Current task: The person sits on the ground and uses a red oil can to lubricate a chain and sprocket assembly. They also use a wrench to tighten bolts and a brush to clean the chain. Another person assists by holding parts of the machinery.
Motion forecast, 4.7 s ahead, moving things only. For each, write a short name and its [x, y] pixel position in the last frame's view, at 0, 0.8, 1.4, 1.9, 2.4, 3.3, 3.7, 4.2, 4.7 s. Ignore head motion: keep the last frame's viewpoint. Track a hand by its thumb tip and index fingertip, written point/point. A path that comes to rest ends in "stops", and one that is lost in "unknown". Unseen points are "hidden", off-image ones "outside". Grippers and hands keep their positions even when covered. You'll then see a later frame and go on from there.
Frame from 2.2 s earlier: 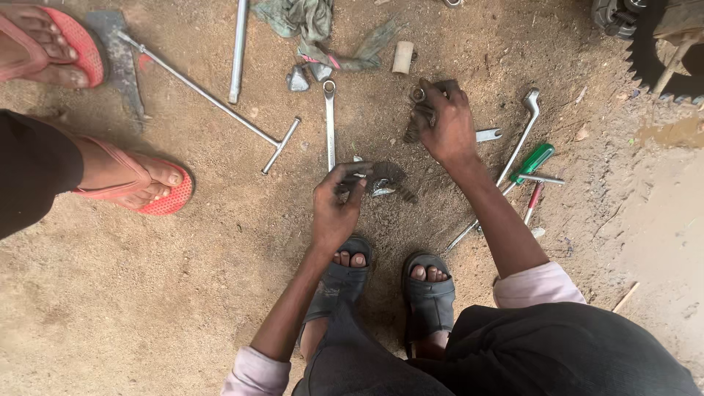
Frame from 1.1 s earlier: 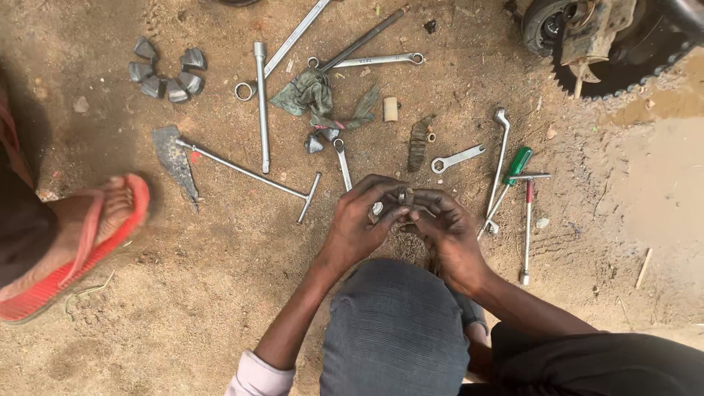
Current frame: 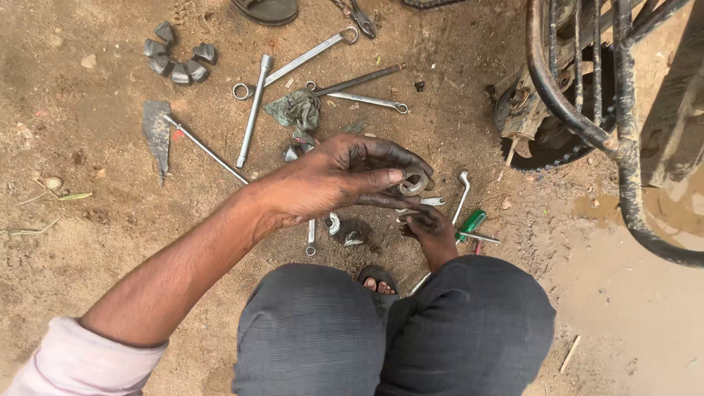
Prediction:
left hand: [400, 181]/[414, 171] [517, 90]/[521, 79] [510, 97]/[501, 92] [509, 102]/[510, 93] unknown
right hand: [408, 220]/[409, 207] [561, 238]/[567, 233] [530, 217]/[535, 211] [521, 215]/[524, 211] [517, 221]/[520, 215] [498, 195]/[501, 188] [486, 128]/[485, 117] [507, 110]/[502, 106] [516, 99]/[511, 96]

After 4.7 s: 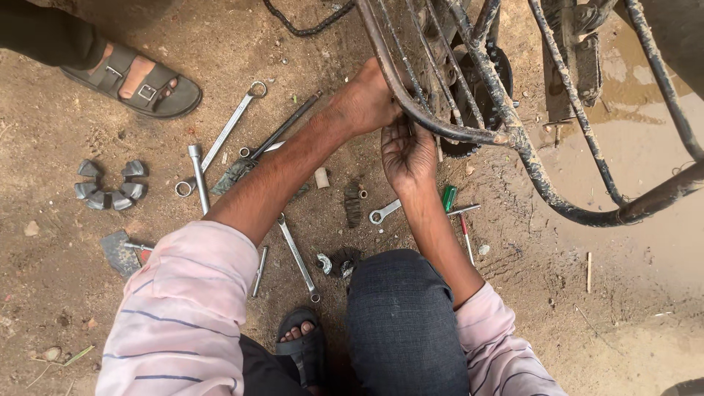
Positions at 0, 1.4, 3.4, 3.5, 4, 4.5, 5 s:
left hand: [407, 106]/[408, 93] [409, 112]/[422, 94] [482, 131]/[476, 125] [494, 130]/[487, 124] [462, 137]/[454, 118] [451, 149]/[450, 131] [463, 150]/[463, 134]
right hand: [419, 113]/[415, 109] [411, 128]/[404, 117] [491, 166]/[481, 154] [506, 187]/[498, 177] [481, 157]/[480, 149] [468, 163]/[478, 154] [477, 155]/[477, 150]

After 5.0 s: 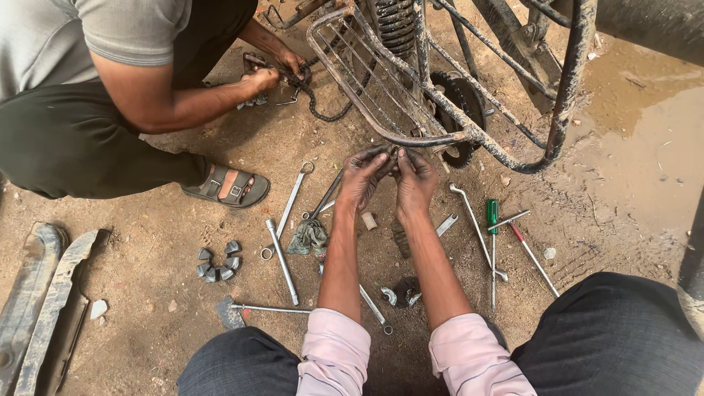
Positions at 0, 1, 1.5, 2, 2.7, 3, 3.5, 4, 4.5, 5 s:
left hand: [385, 154]/[385, 143] [422, 137]/[409, 128] [421, 149]/[415, 129] [419, 143]/[421, 127] [419, 129]/[404, 120] [419, 134]/[406, 118] [414, 134]/[414, 113] [426, 128]/[419, 119] [430, 122]/[421, 117] [421, 111]/[417, 109]
right hand: [401, 154]/[400, 150] [427, 144]/[422, 139] [422, 142]/[419, 140] [426, 140]/[423, 136] [428, 136]/[423, 132] [426, 139]/[424, 134] [423, 129]/[428, 126] [430, 131]/[425, 133] [426, 133]/[423, 134] [428, 123]/[427, 122]

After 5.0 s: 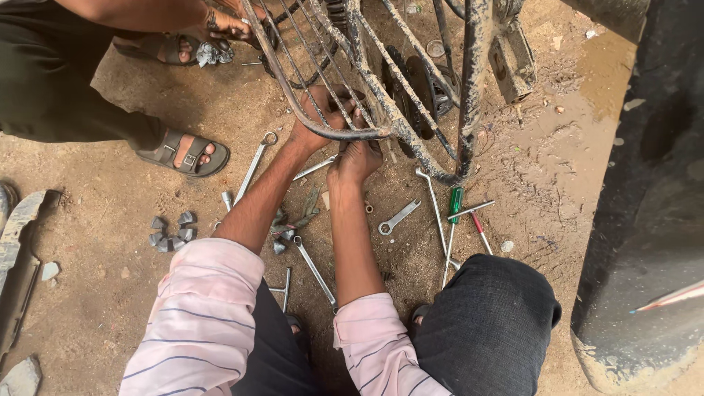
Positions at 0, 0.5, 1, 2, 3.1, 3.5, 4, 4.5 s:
metal axle nut: hidden hidden hidden hidden [208, 194] [183, 189] hidden hidden
red oil can with long spout: hidden hidden hidden hidden outside outside [4, 228] [245, 212]
left hand: [352, 104]/[351, 100] [348, 117]/[338, 119] [351, 117]/[344, 104] [340, 136]/[339, 123] [185, 212]/[205, 184] [173, 200]/[189, 179] [187, 216]/[198, 202] [211, 217]/[225, 209]
right hand: [361, 118]/[363, 115] [351, 119]/[349, 115] [355, 120]/[353, 116] [353, 137]/[356, 128] [239, 190]/[236, 171] [122, 213]/[131, 194] outside/[5, 163] [253, 167]/[244, 164]

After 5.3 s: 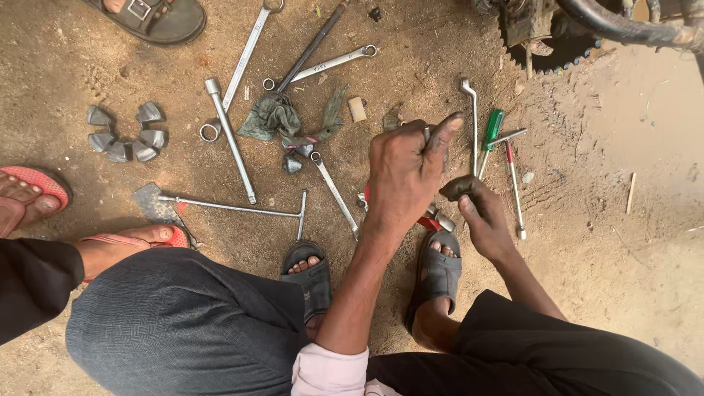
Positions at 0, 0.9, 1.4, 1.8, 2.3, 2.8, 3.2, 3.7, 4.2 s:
red oil can with long spout: [409, 209] [483, 153] [475, 149] [475, 149] [476, 146] [476, 150] [470, 155] [468, 155] [481, 181]
left hand: [452, 125]/[434, 164] [520, 54]/[517, 60] [518, 48]/[512, 58] [513, 47]/[512, 56] [503, 42]/[506, 51] [507, 46]/[511, 55] [501, 58]/[505, 68] [496, 59]/[499, 69] [397, 34]/[440, 40]
right hand: [460, 199]/[453, 196] [537, 181]/[515, 190] [518, 178]/[499, 189] [518, 179]/[494, 191] [519, 180]/[495, 190] [524, 180]/[501, 191] [512, 187]/[488, 195] [506, 189]/[483, 192] [537, 203]/[524, 222]

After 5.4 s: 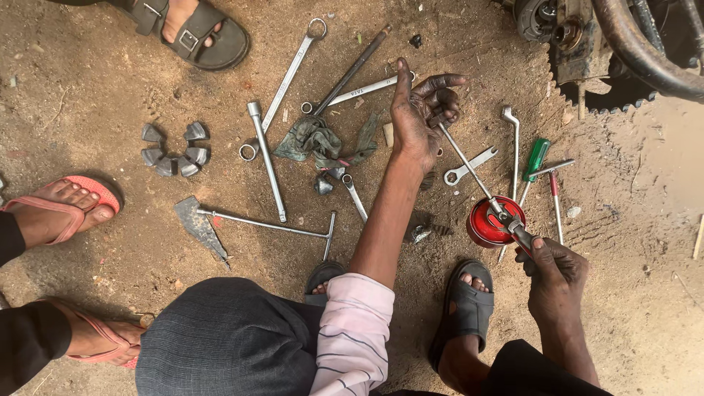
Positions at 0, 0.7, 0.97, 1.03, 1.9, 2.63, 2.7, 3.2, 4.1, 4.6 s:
metal axle nut: hidden [399, 108] [420, 127] [426, 128] [449, 149] [454, 168] [452, 166] [439, 139] hidden hidden
red oil can with long spout: [494, 222] [483, 188] [467, 135] [471, 136] [482, 133] [482, 133] [482, 133] [490, 138] [504, 266] [494, 248]
left hand: [398, 65]/[458, 85] [399, 111]/[407, 79] [420, 132]/[442, 101] [429, 132]/[451, 108] [458, 167]/[465, 139] [441, 166]/[451, 148] [444, 160]/[457, 149] [447, 127]/[465, 115] [402, 156]/[407, 152] [387, 164]/[390, 157]
right hand: [536, 244]/[522, 243] [528, 197]/[517, 194] [504, 151]/[496, 154] [499, 150]/[491, 157] [475, 209]/[460, 163] [510, 166]/[520, 149] [499, 159]/[519, 152] [524, 151]/[509, 156] [535, 255]/[524, 263] [526, 255]/[516, 267]

